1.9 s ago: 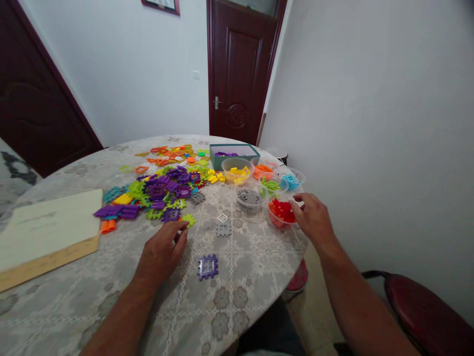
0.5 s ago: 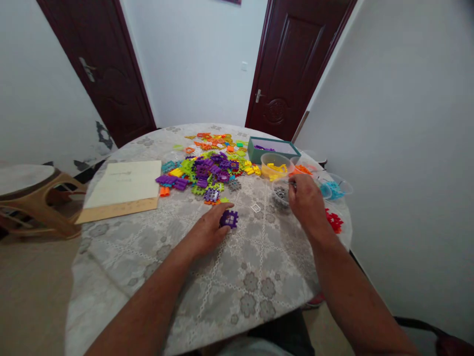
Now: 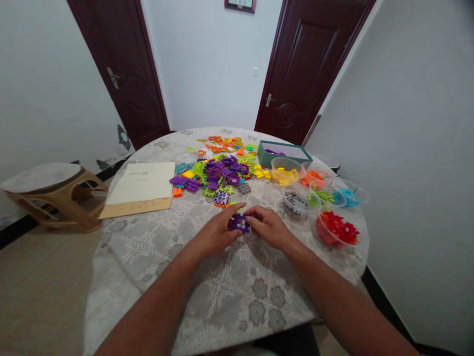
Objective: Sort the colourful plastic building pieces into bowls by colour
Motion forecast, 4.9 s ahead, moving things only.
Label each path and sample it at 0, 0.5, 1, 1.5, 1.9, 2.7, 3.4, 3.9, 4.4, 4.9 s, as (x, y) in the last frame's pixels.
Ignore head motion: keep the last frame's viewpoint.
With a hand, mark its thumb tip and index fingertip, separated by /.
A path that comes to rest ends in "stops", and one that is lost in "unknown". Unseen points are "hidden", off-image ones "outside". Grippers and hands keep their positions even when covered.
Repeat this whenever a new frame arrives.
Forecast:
purple square window piece: (239, 223) (247, 220) (246, 219) (247, 218) (244, 219) (249, 214) (256, 210) (255, 211) (273, 197) (293, 148)
purple square piece: (222, 198) (225, 198) (224, 199) (223, 203) (218, 203) (219, 202) (253, 210) (254, 213) (271, 199) (292, 150)
left hand: (239, 232)/(245, 205) (223, 210)/(226, 194) (224, 211)/(227, 202) (225, 208)/(225, 206) (216, 204)/(217, 203) (216, 204)/(215, 197) (251, 208)/(253, 207) (246, 203)/(248, 210) (241, 197)/(244, 206) (240, 197)/(241, 208)
right hand: (248, 219)/(245, 217) (254, 217)/(250, 215) (253, 218)/(248, 214) (252, 218)/(248, 213) (251, 218)/(246, 214) (256, 214)/(253, 209) (264, 206)/(262, 205) (258, 210)/(258, 205) (278, 194)/(270, 192) (296, 147)/(293, 144)

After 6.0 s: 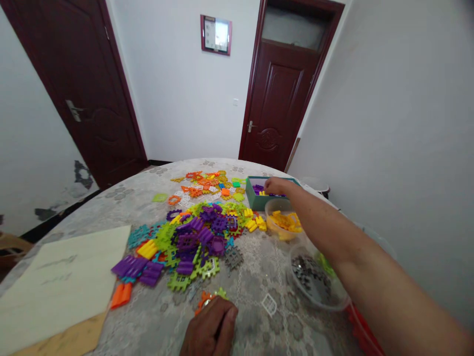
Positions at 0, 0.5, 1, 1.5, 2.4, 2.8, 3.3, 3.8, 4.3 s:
bunch of mixed colourful pieces: (201, 240) (201, 240) (201, 240) (203, 257) (224, 335) (228, 333) (235, 341) (230, 344) outside
left hand: (232, 313)/(235, 325) (234, 311)/(235, 328) (232, 314)/(235, 329) (199, 290)/(189, 267) (218, 300)/(213, 288) (216, 298)/(213, 287) (225, 305)/(218, 292) (219, 301)/(219, 291) (220, 299)/(220, 288)
right hand: (265, 194)/(265, 192) (289, 202)/(287, 201) (220, 218)/(227, 208) (212, 240)/(220, 228) (237, 303)/(231, 287) (238, 293)/(235, 279) (246, 291)/(236, 280) (237, 304)/(230, 288) (271, 278)/(260, 267)

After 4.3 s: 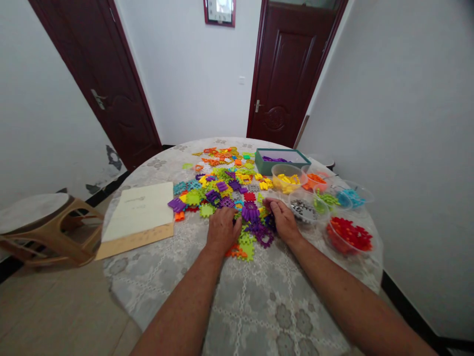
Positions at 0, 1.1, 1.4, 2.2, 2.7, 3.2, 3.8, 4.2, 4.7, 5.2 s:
purple toothed piece: (270, 222) (271, 213) (270, 213) (276, 211) (260, 220) (270, 222) (269, 209) (256, 224) (260, 230) (275, 150)
purple toothed piece: hidden hidden hidden hidden (250, 217) (230, 214) (243, 216) (252, 224) (257, 231) (274, 152)
left hand: (239, 219)/(239, 214) (249, 227)/(244, 216) (248, 225)/(245, 216) (259, 230)/(257, 215) (253, 220)/(246, 212) (239, 213)/(236, 213) (244, 218)/(242, 212) (248, 226)/(253, 215) (221, 209)/(224, 207) (213, 207)/(217, 206)
right hand: (273, 203)/(266, 202) (277, 201)/(267, 203) (276, 201)/(265, 204) (284, 195)/(271, 200) (264, 214)/(253, 209) (270, 229)/(267, 221) (270, 211)/(265, 209) (259, 225)/(251, 215) (264, 231)/(256, 225) (279, 151)/(277, 143)

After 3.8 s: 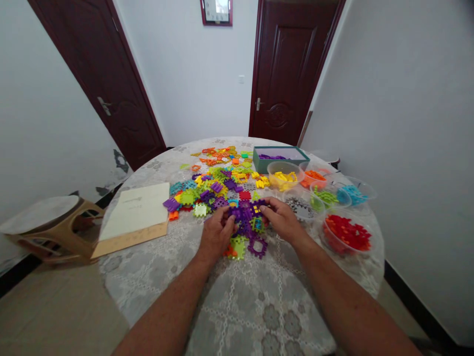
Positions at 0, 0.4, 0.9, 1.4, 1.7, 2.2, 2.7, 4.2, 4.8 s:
purple toothed piece: (260, 208) (247, 223) (251, 229) (269, 147) hidden hidden hidden hidden hidden
purple toothed piece: (234, 215) (242, 223) (248, 230) (267, 149) hidden hidden hidden hidden hidden
grey toothed piece: hidden hidden hidden (269, 223) (269, 223) (269, 225) (272, 222) (287, 197) hidden
left hand: (235, 217)/(234, 210) (238, 225)/(244, 214) (211, 208)/(215, 206) (204, 206)/(209, 205) (207, 206)/(212, 206) (211, 206)/(214, 205) (217, 209)/(220, 208) stops
right hand: (261, 209)/(256, 208) (249, 223)/(242, 213) (254, 229)/(246, 223) (272, 148)/(271, 139) (265, 173)/(260, 172) (274, 224)/(264, 216) (275, 230)/(268, 218) (288, 207)/(287, 206) (284, 203)/(281, 197)

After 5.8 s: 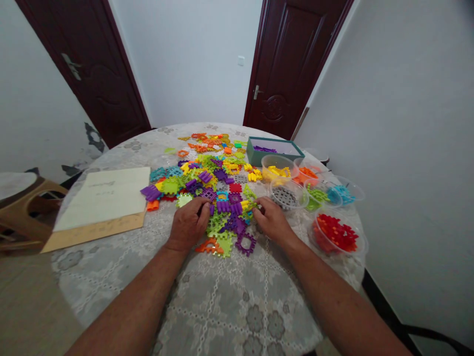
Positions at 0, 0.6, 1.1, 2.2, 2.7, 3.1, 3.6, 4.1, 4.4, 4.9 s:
lime green gear piece: (250, 215) (260, 205) (300, 193) hidden hidden hidden hidden hidden hidden hidden
lime green toothed piece: (249, 194) (249, 194) (249, 194) (245, 194) (247, 192) (246, 193) (321, 186) hidden hidden hidden
right hand: (256, 210)/(251, 207) (258, 208)/(254, 193) (309, 193)/(300, 177) (253, 199)/(245, 189) (252, 195)/(248, 183) (253, 194)/(245, 188) (327, 179)/(326, 178) (340, 188)/(332, 187) (272, 211)/(259, 204) (249, 212)/(243, 200)

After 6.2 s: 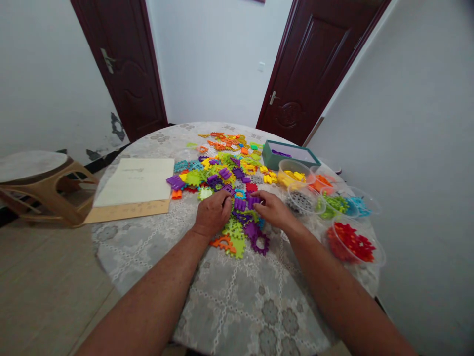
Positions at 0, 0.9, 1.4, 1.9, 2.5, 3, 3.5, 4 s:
purple ring gear: (260, 243) (260, 243) (260, 243) (260, 243) (260, 243) (267, 241) (264, 241) (247, 232)
purple solid gear: (251, 230) (251, 230) (251, 230) (251, 230) (251, 230) (251, 230) (251, 242) (243, 232)
left hand: (229, 199)/(232, 200) (234, 203)/(236, 200) (240, 205)/(241, 205) (233, 200)/(235, 205) stops
right hand: (256, 206)/(250, 197) (247, 209)/(241, 199) (247, 212)/(243, 207) unknown

